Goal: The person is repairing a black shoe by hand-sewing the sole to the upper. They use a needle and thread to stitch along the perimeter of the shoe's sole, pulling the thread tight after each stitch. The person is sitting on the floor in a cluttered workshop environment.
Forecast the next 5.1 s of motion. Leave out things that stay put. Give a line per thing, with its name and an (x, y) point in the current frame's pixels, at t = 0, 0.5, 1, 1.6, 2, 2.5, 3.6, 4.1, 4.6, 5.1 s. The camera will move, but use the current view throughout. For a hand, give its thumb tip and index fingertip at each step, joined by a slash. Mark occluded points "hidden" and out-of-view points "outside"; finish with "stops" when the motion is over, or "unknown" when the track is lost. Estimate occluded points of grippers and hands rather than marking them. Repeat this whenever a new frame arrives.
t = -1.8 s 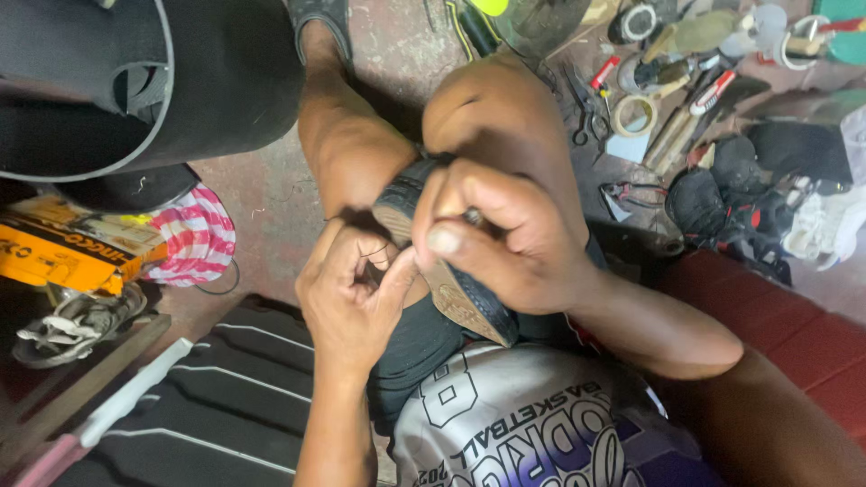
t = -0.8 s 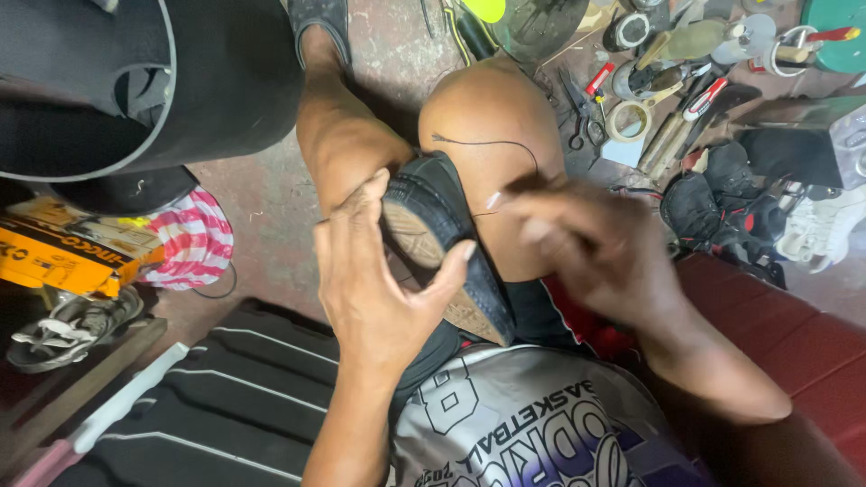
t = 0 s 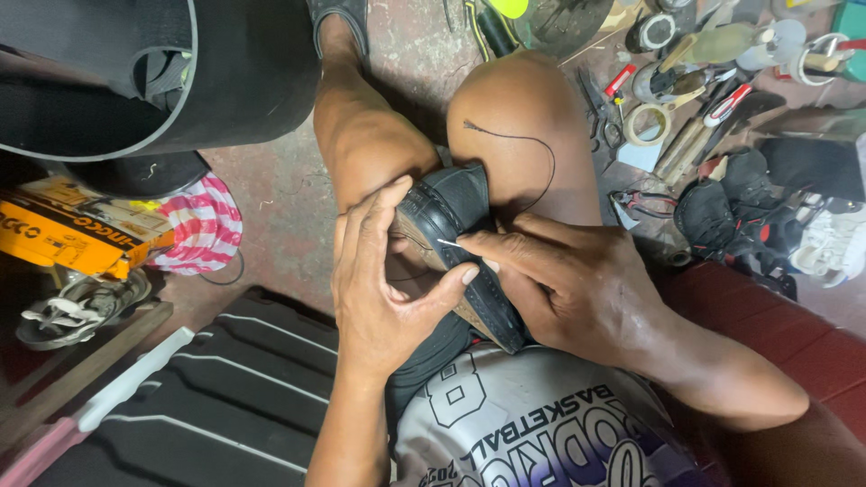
black shoe with tan sole: (463, 254) (456, 255) (447, 281) (457, 271) (450, 271) (454, 262) (457, 247) (480, 258) stops
sewing awl with wooden handle: (471, 250) (475, 226) (473, 235) (517, 215) (484, 227) (481, 221) (580, 177) (601, 221) (543, 236) (577, 265)
black thread: (539, 141) (539, 141) (539, 141) (403, 272) (424, 271) (432, 222) (515, 193) (515, 216) (508, 221) (508, 232)
left hand: (474, 265)/(404, 179) (461, 257)/(405, 178) (460, 265)/(402, 186) (349, 288)/(354, 288) (373, 236)/(394, 224) (422, 240)/(411, 231) (478, 253)/(404, 225) (511, 263)/(485, 230) (424, 240)/(410, 233) (504, 267)/(464, 179)
right hand: (505, 262)/(472, 235) (510, 241)/(476, 229) (476, 234)/(475, 227) (494, 234)/(489, 221) (483, 228)/(471, 218) (479, 224)/(476, 214) (517, 195)/(586, 169) (548, 236)/(609, 210) (496, 279)/(505, 190) (535, 273)/(534, 262)

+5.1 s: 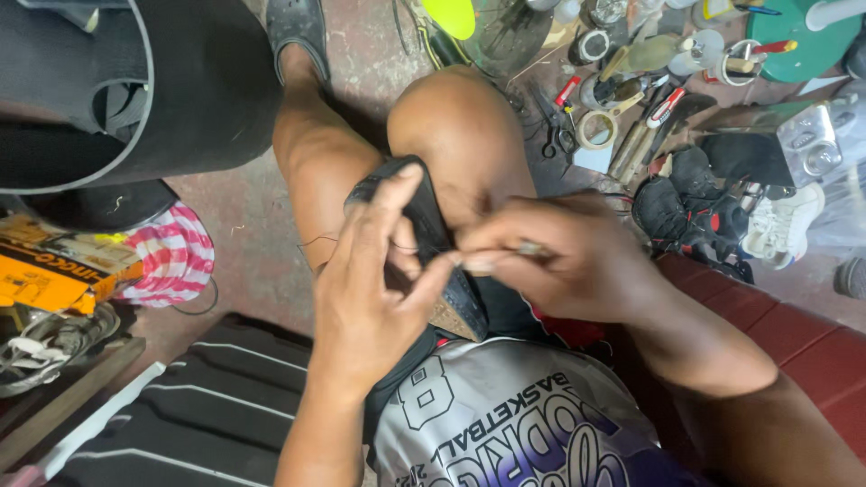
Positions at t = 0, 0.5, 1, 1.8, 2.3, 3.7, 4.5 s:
black shoe with tan sole: (428, 243) (428, 244) (420, 250) (412, 255) (425, 244) stops
sewing awl with wooden handle: (521, 249) (513, 233) (504, 214) (444, 213) (458, 209) (513, 196) (493, 191)
black thread: (467, 230) (493, 156) (363, 237) (352, 238) (384, 235) (459, 201) (385, 271)
left hand: (454, 257)/(401, 173) (463, 260)/(357, 159) (395, 270)/(332, 212) (263, 281)/(220, 270) (394, 244)/(359, 254) (397, 244)/(366, 230) (404, 236)/(355, 258)
right hand: (483, 261)/(481, 249) (609, 68)/(647, 43) (517, 219)/(477, 176) (398, 248)/(397, 184) (412, 283)/(407, 140) (477, 208)/(481, 194) (460, 208)/(479, 225)

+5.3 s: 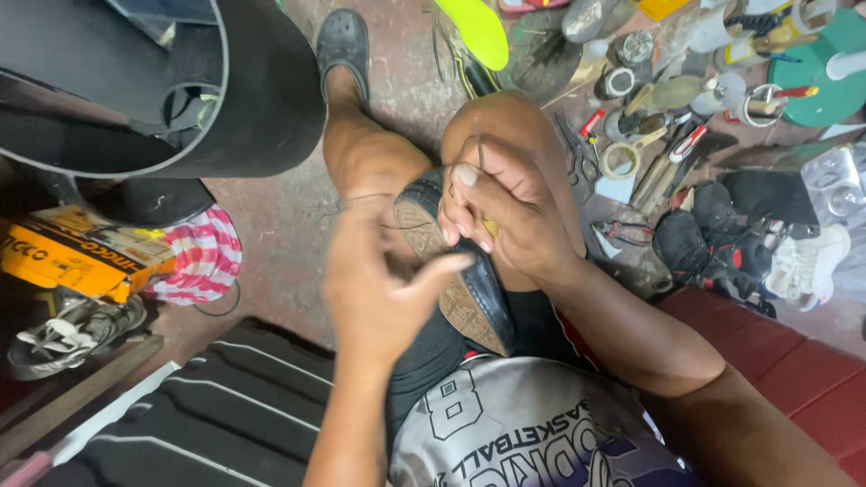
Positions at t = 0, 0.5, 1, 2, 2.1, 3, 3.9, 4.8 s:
black shoe with tan sole: (460, 265) (453, 274) (451, 280) (441, 286) (435, 287) (466, 291) (464, 302) (454, 292)
sewing awl with wooden handle: (487, 219) (546, 229) (468, 281) (465, 255) (464, 256) (539, 243) (522, 256) (477, 251)
black thread: (392, 227) (513, 162) (344, 222) (338, 236) (334, 239) (392, 270) (417, 290) (427, 262)
left hand: (447, 254)/(364, 191) (463, 281)/(402, 202) (470, 296)/(404, 215) (457, 275)/(421, 208) (455, 276)/(418, 208) (264, 303)/(271, 303) (375, 262)/(403, 261) (431, 264)/(425, 257)
right hand: (467, 174)/(474, 203) (560, 247)/(535, 221) (502, 296)/(465, 273) (487, 261)/(470, 249) (487, 262)/(474, 253) (525, 251)/(522, 239) (503, 271)/(494, 255) (480, 263)/(481, 250)

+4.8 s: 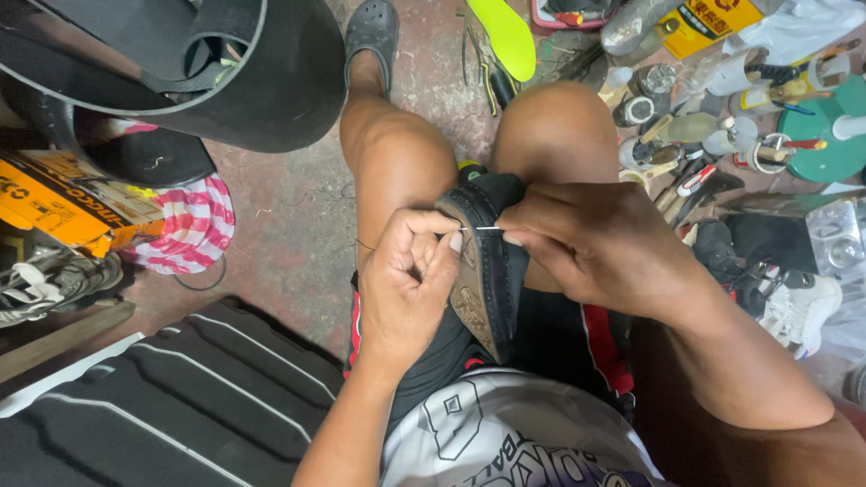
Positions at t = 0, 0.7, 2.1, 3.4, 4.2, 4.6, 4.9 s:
sewing awl with wooden handle: (511, 229) (514, 221) hidden hidden (548, 211) stops
black thread: (453, 238) (370, 254) (415, 241) (407, 238) (498, 236) (501, 226) (503, 228)
left hand: (457, 241)/(452, 233) (464, 230)/(445, 204) (241, 270)/(175, 248) (157, 213)/(128, 197) (445, 238)/(442, 211) (496, 235)/(495, 208) (493, 231)/(491, 213)
right hand: (513, 242)/(515, 228) (506, 238)/(544, 221) (544, 228)/(575, 231) (516, 228)/(568, 235) (512, 215)/(513, 208) (511, 227)/(517, 229) (516, 220)/(520, 227)

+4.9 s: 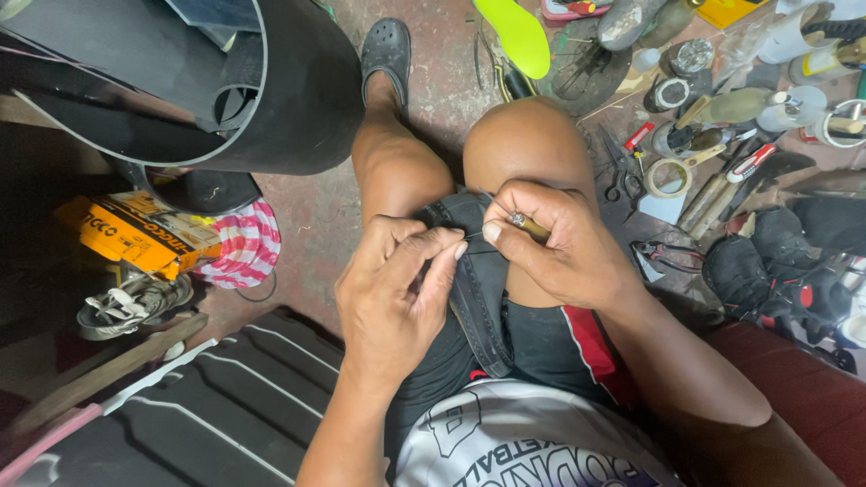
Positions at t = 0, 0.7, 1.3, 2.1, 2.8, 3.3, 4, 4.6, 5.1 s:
black shoe with tan sole: (474, 277) (470, 279) (470, 279) (482, 286) (493, 300) (488, 296) (458, 278) (479, 280) (466, 275)
sewing awl with wooden handle: (521, 222) (538, 240) (535, 257) (565, 227) (535, 235) (530, 216) (559, 239) (509, 250) (479, 232)
black thread: (474, 242) (450, 254) (459, 264) (518, 260) (354, 276) (347, 271) (509, 150) (529, 148) (408, 278)
left hand: (460, 247)/(452, 230) (380, 252)/(378, 233) (380, 265)/(379, 227) (469, 281)/(454, 218) (480, 277)/(425, 186) (488, 281)/(408, 175) (458, 282)/(373, 176) (447, 287)/(425, 251) (389, 249)/(388, 233)
right hand: (491, 233)/(497, 239) (504, 250)/(503, 227) (502, 263)/(514, 254) (555, 255)/(545, 256) (489, 249)/(506, 248) (495, 232)/(496, 225) (567, 237)/(556, 217) (466, 296)/(476, 219) (437, 266)/(442, 209)

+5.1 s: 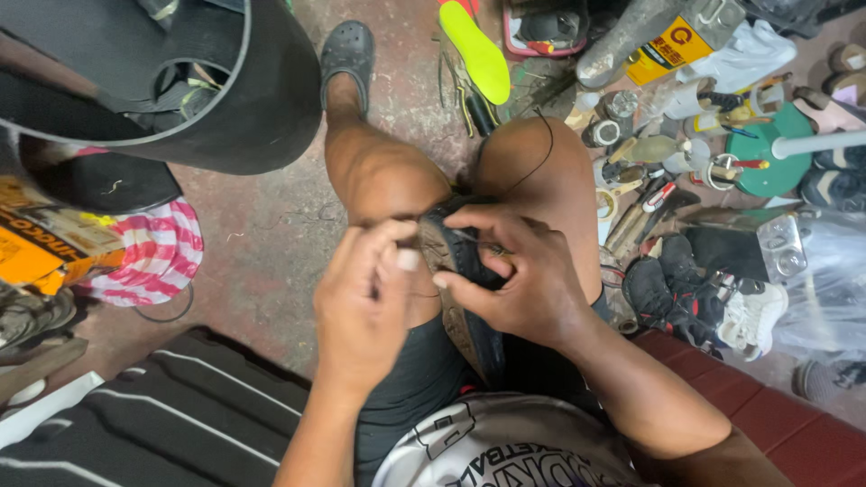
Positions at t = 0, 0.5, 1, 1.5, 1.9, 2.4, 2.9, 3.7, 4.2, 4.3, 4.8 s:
black shoe with tan sole: (465, 289) (469, 282) (478, 277) (474, 290) (475, 287) (474, 279) (482, 281) (473, 271) (471, 277) (471, 277) (476, 282)
sewing awl with wooden handle: (495, 248) (499, 243) (540, 267) (496, 250) (501, 253) (541, 274) (506, 268) (545, 285) (542, 276) (566, 283) (498, 251)
black thread: (422, 292) (385, 235) (436, 253) (440, 288) (438, 251) (440, 265) (449, 280) (517, 241) (494, 276) (499, 279) (437, 284)
left hand: (403, 261)/(401, 243) (314, 249)/(294, 234) (438, 255)/(425, 251) (426, 247)/(401, 283) (417, 266)/(404, 261) (442, 260)/(427, 240) (454, 260)/(427, 257) (442, 254)/(412, 256) (433, 256)/(400, 260) stops
right hand: (445, 280)/(459, 222) (446, 263)/(465, 207) (520, 286)/(506, 207) (471, 256)/(478, 247) (489, 264)/(492, 249) (524, 294)/(523, 284) (498, 261)/(491, 244) (501, 309)/(520, 257) (532, 281)/(535, 271) (540, 285)/(544, 273) (484, 257)/(487, 229)

